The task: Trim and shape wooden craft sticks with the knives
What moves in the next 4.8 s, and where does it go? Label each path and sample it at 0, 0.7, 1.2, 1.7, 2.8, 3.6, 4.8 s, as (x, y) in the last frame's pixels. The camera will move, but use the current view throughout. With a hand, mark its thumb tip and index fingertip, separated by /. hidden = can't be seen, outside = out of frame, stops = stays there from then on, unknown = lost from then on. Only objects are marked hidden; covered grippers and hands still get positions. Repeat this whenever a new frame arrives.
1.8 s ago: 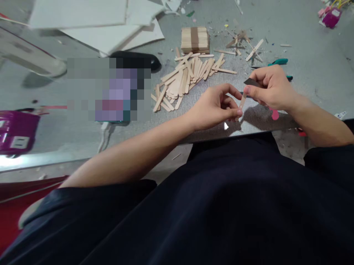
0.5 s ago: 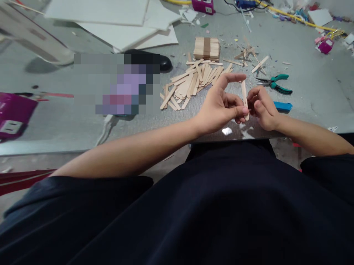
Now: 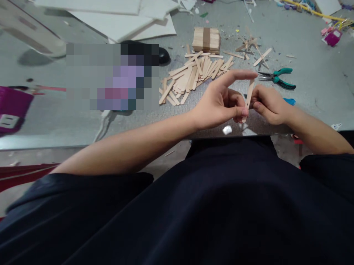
wooden craft stick with a hole: (248, 100) (248, 110) (248, 110) (246, 108) (249, 99) (253, 113) (254, 110)
left hand: (253, 115)/(254, 77) (251, 125)/(257, 93) (250, 125)/(256, 95) (247, 120)/(249, 93) (250, 96)/(238, 90) (258, 129)/(242, 121) (259, 121)/(245, 122)
right hand: (250, 107)/(251, 105) (250, 114)/(248, 113) (246, 114)/(248, 115) (246, 110)/(253, 112) (258, 103)/(253, 95) (260, 116)/(253, 114) (252, 112)/(248, 120)

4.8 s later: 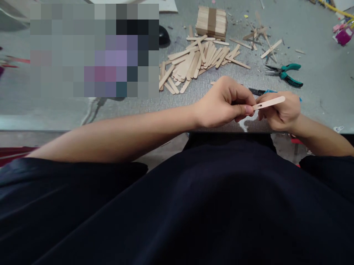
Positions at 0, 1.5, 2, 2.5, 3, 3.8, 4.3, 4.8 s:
wooden craft stick with a hole: (261, 105) (262, 128) (265, 121) (266, 118) (266, 117) (267, 122) (267, 122) (266, 118)
left hand: (266, 117)/(250, 118) (258, 128)/(250, 132) (272, 126)/(251, 128) (272, 123)/(253, 126) (276, 124)/(256, 123) (272, 129)/(258, 127) (270, 126)/(256, 128) (273, 125)/(252, 126)
right hand: (258, 108)/(252, 116) (262, 123)/(258, 123) (263, 133)/(252, 121) (260, 127)/(257, 120) (263, 119)/(259, 117) (261, 135)/(253, 124) (265, 134)/(254, 126) (263, 124)/(249, 119)

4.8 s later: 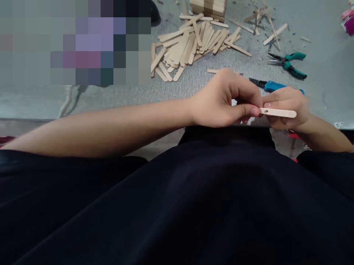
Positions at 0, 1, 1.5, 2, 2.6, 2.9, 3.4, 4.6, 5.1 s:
wooden craft stick with a hole: (268, 111) (269, 109) (271, 112) (269, 109) (267, 111) (271, 115) (271, 121) (269, 110) (268, 109)
left hand: (275, 118)/(252, 120) (282, 119)/(255, 117) (289, 122)/(256, 122) (291, 122)/(255, 117) (277, 124)/(250, 119) (287, 130)/(254, 123) (280, 134)/(256, 125) (270, 117)/(251, 118) (288, 121)/(250, 116)
right hand: (264, 118)/(248, 112) (264, 112)/(254, 108) (267, 115)/(262, 117) (247, 123)/(238, 112) (261, 116)/(259, 120) (267, 116)/(256, 120) (270, 129)/(258, 125) (258, 114)/(258, 111) (261, 108)/(254, 112)

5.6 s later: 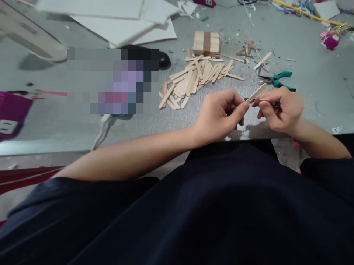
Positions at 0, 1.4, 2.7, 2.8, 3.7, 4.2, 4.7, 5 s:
wooden craft stick with a hole: (252, 97) (247, 98) (236, 103) (237, 101) stops
pink folding knife: (261, 103) (264, 124) hidden hidden hidden hidden hidden hidden
left hand: (261, 104)/(241, 114) (251, 109)/(243, 109) (240, 105)/(236, 98) (240, 113)/(237, 99) (241, 114)/(240, 102) (236, 114)/(240, 103) stops
right hand: (253, 107)/(255, 112) (238, 106)/(252, 111) (238, 109)/(247, 109) (239, 109)/(245, 108) (238, 108)/(246, 111) (238, 108)/(247, 112) (235, 111)/(243, 114) (234, 111)/(243, 114)

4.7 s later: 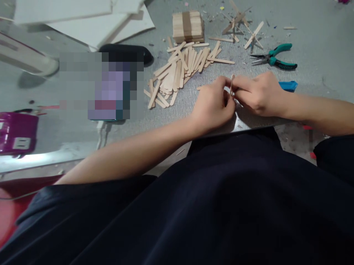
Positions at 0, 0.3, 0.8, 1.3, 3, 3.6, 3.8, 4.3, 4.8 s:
wooden craft stick with a hole: (232, 88) (231, 87) (230, 84) (232, 84) (225, 72) (232, 76) (232, 78) (235, 85) (232, 88)
pink folding knife: hidden hidden (268, 88) (266, 90) (261, 100) stops
teal-handled needle-nose pliers: (272, 59) (272, 59) (272, 59) (272, 59) hidden (262, 72) (259, 74) (260, 79) (259, 82)
left hand: (231, 103)/(235, 92) (232, 103)/(234, 91) (239, 96)/(232, 78) (240, 97)/(232, 80) (227, 74)/(229, 83) (231, 82)/(222, 88) (229, 85)/(224, 94) (232, 90)/(224, 94) (228, 92)/(223, 97)
right hand: (228, 99)/(239, 102) (226, 100)/(238, 102) (253, 44)/(258, 61) (250, 45)/(256, 60) unknown

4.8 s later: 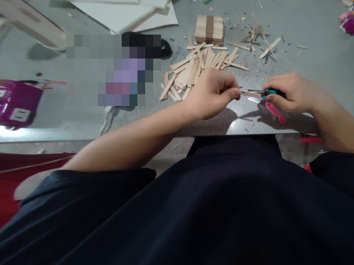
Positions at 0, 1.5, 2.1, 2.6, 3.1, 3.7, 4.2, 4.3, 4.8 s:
wooden craft stick with a hole: (245, 93) (246, 97) (248, 94) (249, 93) (246, 97) (243, 90) (242, 93) (242, 92) (234, 84)
teal-handled needle-nose pliers: (270, 92) (270, 94) (272, 92) (272, 93) (269, 94) (264, 86) (263, 86) (264, 87) (266, 82)
left hand: (240, 96)/(235, 100) (242, 99)/(235, 103) (250, 94)/(234, 103) (247, 93)/(234, 106) (244, 95)/(234, 105) (238, 91)/(233, 101) (237, 93)/(231, 100) (238, 93)/(231, 100) (234, 84)/(227, 93)
right hand: (263, 100)/(260, 101) (264, 102)/(257, 100) (263, 98)/(256, 98) (258, 106)/(253, 95) (261, 99)/(252, 93) (264, 87)/(249, 78) (266, 82)/(254, 76) (265, 86)/(248, 79) (264, 86)/(264, 81)

